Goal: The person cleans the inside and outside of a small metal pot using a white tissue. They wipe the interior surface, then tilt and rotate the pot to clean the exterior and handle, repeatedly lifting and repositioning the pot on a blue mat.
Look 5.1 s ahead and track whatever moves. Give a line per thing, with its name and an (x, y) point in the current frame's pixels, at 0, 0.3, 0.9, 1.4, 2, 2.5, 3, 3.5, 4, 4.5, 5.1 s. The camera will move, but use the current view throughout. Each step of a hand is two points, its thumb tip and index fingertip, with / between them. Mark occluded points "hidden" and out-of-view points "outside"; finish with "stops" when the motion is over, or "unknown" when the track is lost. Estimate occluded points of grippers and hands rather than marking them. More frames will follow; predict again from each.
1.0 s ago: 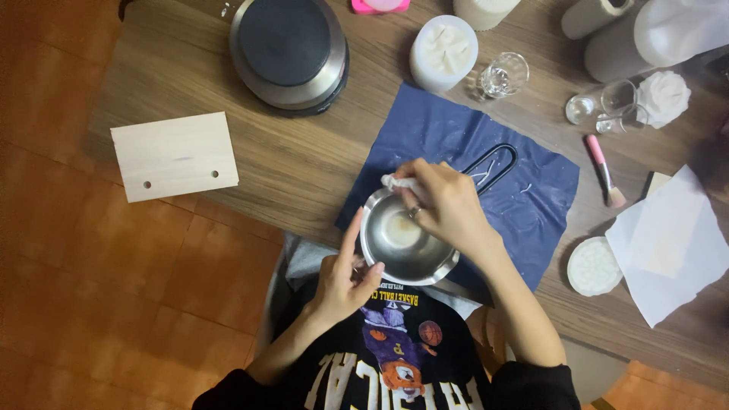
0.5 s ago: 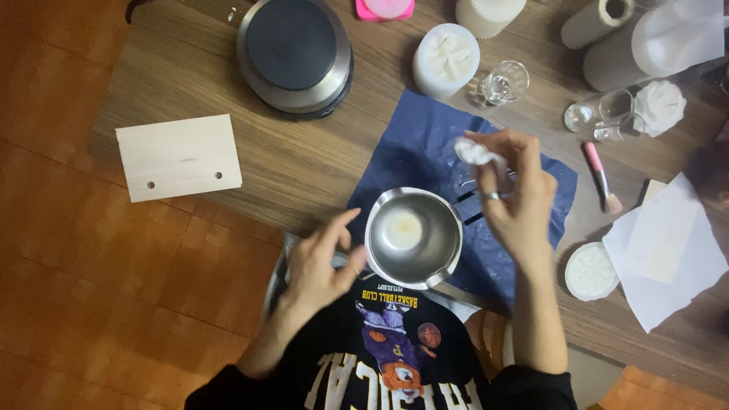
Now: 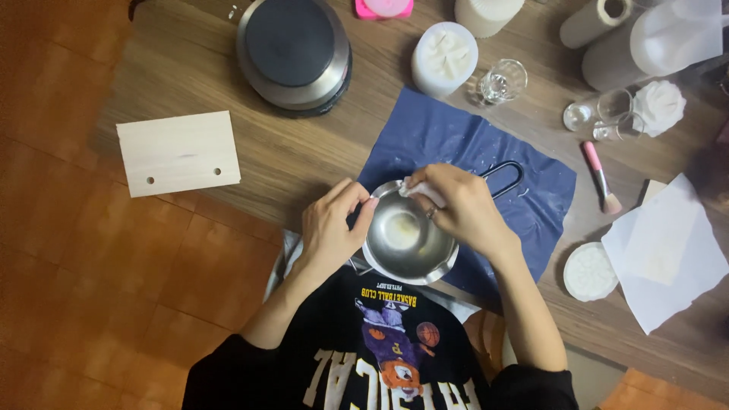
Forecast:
small steel pot with black handle: (410, 232) (410, 234) (412, 230) (410, 226) (414, 225) (413, 226) (411, 223) (404, 231) (407, 235) (418, 262) (441, 217)
crumpled white tissue: (423, 190) (423, 184) (469, 165) (423, 186) (473, 159) (437, 183) (434, 154) (379, 196) (465, 204) (504, 267) (519, 285)
left hand: (375, 202)/(365, 208) (379, 202)/(367, 205) (385, 200)/(375, 192) (427, 285)/(387, 188) (424, 280)/(386, 188) (423, 278)/(395, 189) (417, 288)/(372, 173) (379, 239)/(358, 241) (374, 240)/(357, 245) (383, 241)/(364, 253) (364, 214)/(382, 202)
right hand: (412, 196)/(409, 187) (408, 194)/(411, 178) (448, 160)/(449, 152) (421, 194)/(420, 185) (464, 155)/(457, 162) (433, 192)/(443, 189) (430, 146)/(435, 169) (387, 213)/(374, 192) (461, 206)/(454, 197) (466, 284)/(480, 270) (482, 274)/(484, 281)

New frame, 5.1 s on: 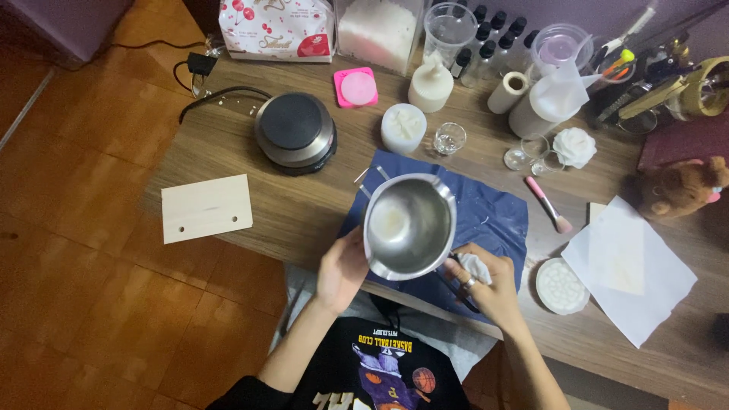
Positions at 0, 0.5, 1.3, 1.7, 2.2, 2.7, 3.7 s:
small steel pot with black handle: (409, 227) (417, 218) (361, 224) (348, 108) (281, 107) (278, 108) hidden
crumpled white tissue: (474, 269) (447, 264) (411, 258) (406, 159) (350, 126) (343, 124) (545, 181)
left hand: (350, 235)/(365, 225) (364, 251)/(358, 198) (302, 212)/(327, 197) (226, 239)/(244, 260) (258, 240)/(260, 231) (253, 243)/(267, 270) (541, 252)/(578, 208)
right hand: (443, 263)/(447, 271) (439, 264)/(420, 273) (396, 254)/(395, 248) (384, 155)/(392, 164) (328, 128)/(354, 146) (324, 124)/(354, 144) (548, 207)/(555, 181)

